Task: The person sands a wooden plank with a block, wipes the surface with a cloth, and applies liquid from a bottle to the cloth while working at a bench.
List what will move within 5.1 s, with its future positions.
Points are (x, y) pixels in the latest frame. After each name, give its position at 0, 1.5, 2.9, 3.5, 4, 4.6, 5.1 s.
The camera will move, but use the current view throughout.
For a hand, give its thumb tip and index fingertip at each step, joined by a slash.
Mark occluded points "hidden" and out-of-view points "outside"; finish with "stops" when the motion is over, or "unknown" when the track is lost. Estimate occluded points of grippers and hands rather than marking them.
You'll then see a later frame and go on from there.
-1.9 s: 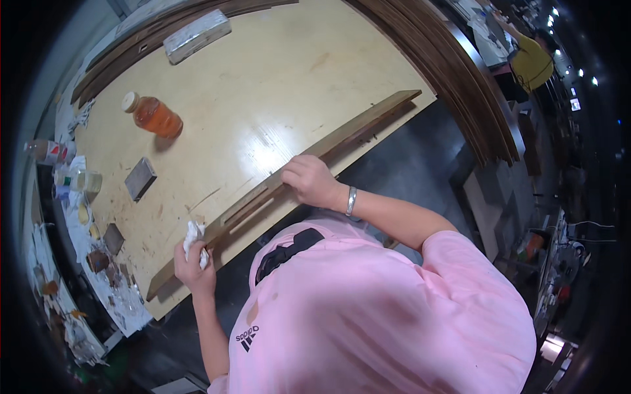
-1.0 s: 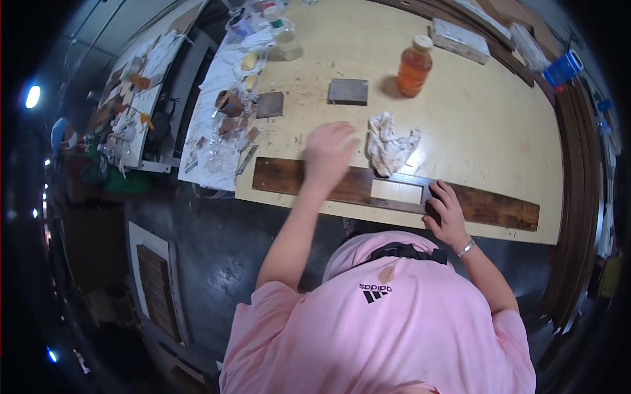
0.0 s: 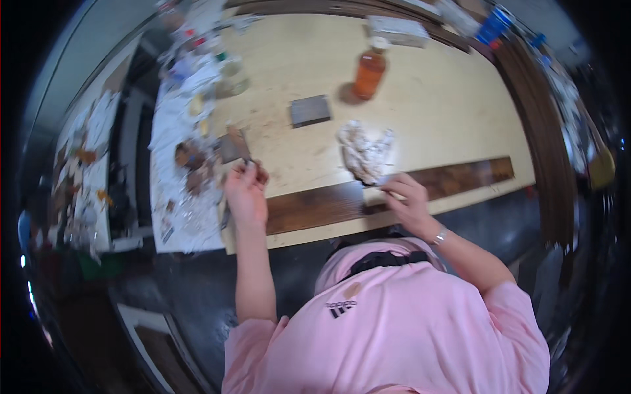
dark wooden plank with rectangular cutout: (370, 199) (440, 202) (445, 204) (446, 203) (446, 202) (440, 200) (383, 201)
putty blade coated in brown filler: (240, 145) (507, 196) (508, 195) (509, 196) (513, 193) (480, 170) (176, 156)
left hand: (250, 165)/(248, 166) (471, 217)/(482, 192) (472, 216)/(483, 191) unknown
right hand: (388, 196)/(384, 187) (511, 204)/(509, 205) (513, 202)/(511, 203) (514, 202)/(512, 203) (517, 201)/(515, 203) (482, 185)/(477, 185) (401, 223)/(405, 193)

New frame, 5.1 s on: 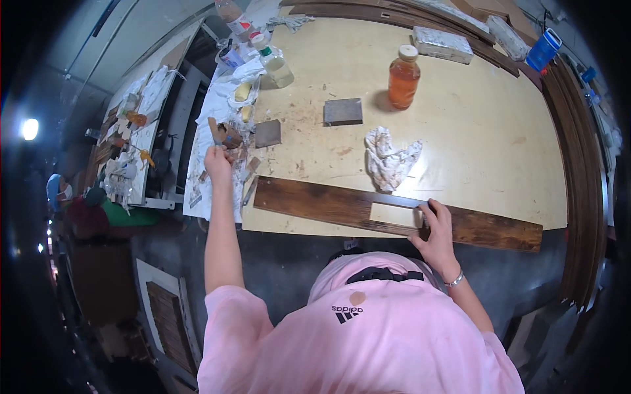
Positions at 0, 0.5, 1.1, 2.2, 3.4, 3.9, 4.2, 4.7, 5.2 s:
dark wooden plank with rectangular cutout: (399, 212) (420, 219) (463, 226) (442, 221) (408, 221) stops
stained white cloth: (390, 160) (390, 160) (432, 179) (535, 240) (306, 199) (245, 204) (259, 197) (256, 201) (257, 202)
left hand: (218, 144)/(224, 148) (239, 143)/(243, 149) (423, 179)/(423, 180) (418, 211)/(428, 196) (300, 212)/(304, 191) (239, 202)/(234, 189) (260, 187)/(247, 185) (264, 192)/(254, 189) (263, 192)/(251, 191)
right hand: (414, 238)/(423, 208) (411, 232)/(421, 210) (442, 209)/(451, 187) (534, 242)/(537, 238) (437, 240)/(438, 212) (444, 239)/(442, 209) stops

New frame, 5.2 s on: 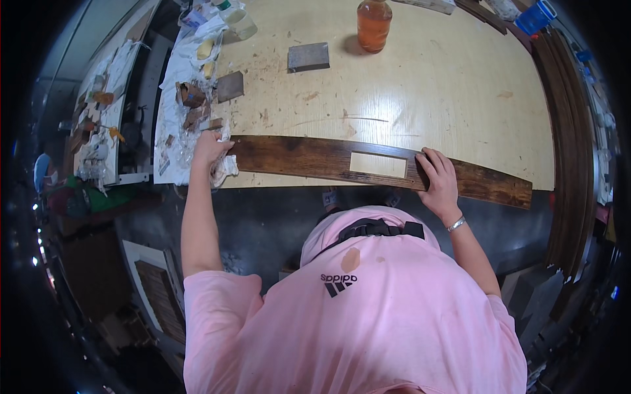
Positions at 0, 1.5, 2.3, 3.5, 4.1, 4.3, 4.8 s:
dark wooden plank with rectangular cutout: (387, 165) (451, 173) (473, 177) (411, 169) (398, 149) (396, 150) (371, 142)
stained white cloth: (225, 160) (429, 170) (545, 179) (334, 165) (278, 182) (263, 187) (203, 161)
left hand: (229, 148)/(218, 148) (406, 158)/(406, 147) (440, 195)/(455, 162) (320, 170)/(311, 150) (280, 180)/(272, 170) (255, 169)/(254, 167) (204, 129)/(197, 124)
right hand: (421, 187)/(419, 156) (410, 188)/(416, 155) (535, 181)/(538, 180) (448, 188)/(440, 165) (452, 145)/(462, 141) (454, 145)/(460, 140) (361, 154)/(359, 150)

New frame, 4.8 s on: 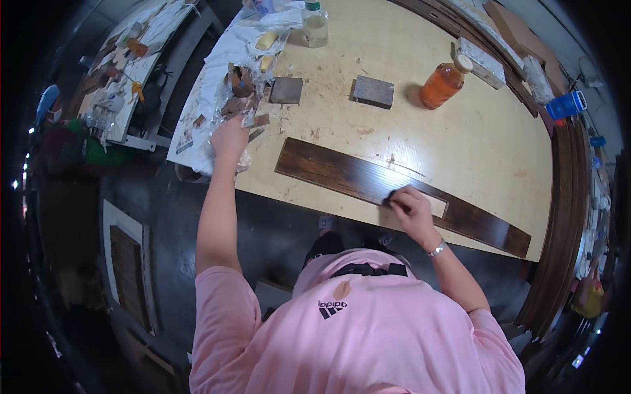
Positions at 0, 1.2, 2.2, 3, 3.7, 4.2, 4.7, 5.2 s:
dark wooden plank with rectangular cutout: (409, 194) (403, 198) (405, 203) (405, 203) (413, 207) (411, 202) (411, 208) (411, 208)
stained white cloth: (240, 160) hidden (370, 173) (370, 173) (370, 173) (370, 173) (334, 244) (330, 226)
small thin sanding pad: (257, 121) (292, 158) (380, 156) (374, 148) (297, 151) (308, 142) (298, 154) (383, 179)
gray-brown square sanding block: (286, 91) (286, 91) (298, 116) (309, 84) stops
left hand: (246, 126)/(239, 117) (353, 213)/(351, 202) (301, 126)/(298, 106) (338, 192)/(337, 157) (382, 201)/(385, 188) (373, 204)/(375, 193) (336, 225)/(335, 208) (324, 216)/(327, 193)
right hand: (398, 202)/(397, 198) (298, 165)/(294, 154) (375, 166)/(380, 159) (368, 155)/(372, 146) (294, 172)/(290, 165) (309, 149)/(316, 143) (299, 162)/(309, 155) (386, 187)/(393, 185)

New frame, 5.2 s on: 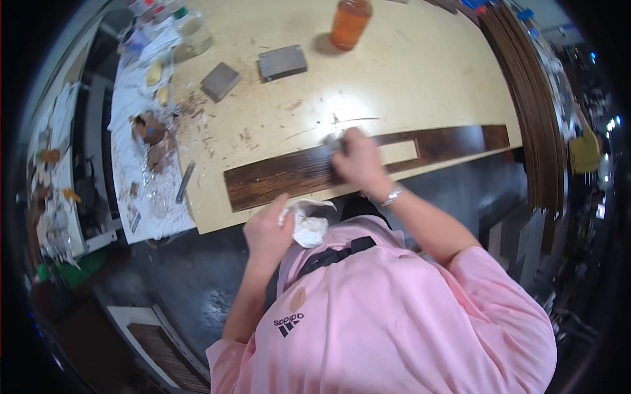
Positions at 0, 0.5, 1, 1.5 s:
dark wooden plank with rectangular cutout: (380, 158) (403, 150) (401, 147) (402, 145)
stained white cloth: (307, 224) (372, 176) (358, 188) (355, 192)
small thin sanding pad: (334, 142) (448, 134) (486, 121) (508, 120)
left hand: (295, 212)/(285, 188) (358, 169)/(363, 143) (337, 167)/(340, 145) (331, 162)/(333, 141)
right hand: (342, 149)/(348, 143) (443, 139)/(449, 137) (480, 125)/(483, 124) (507, 123)/(508, 124)

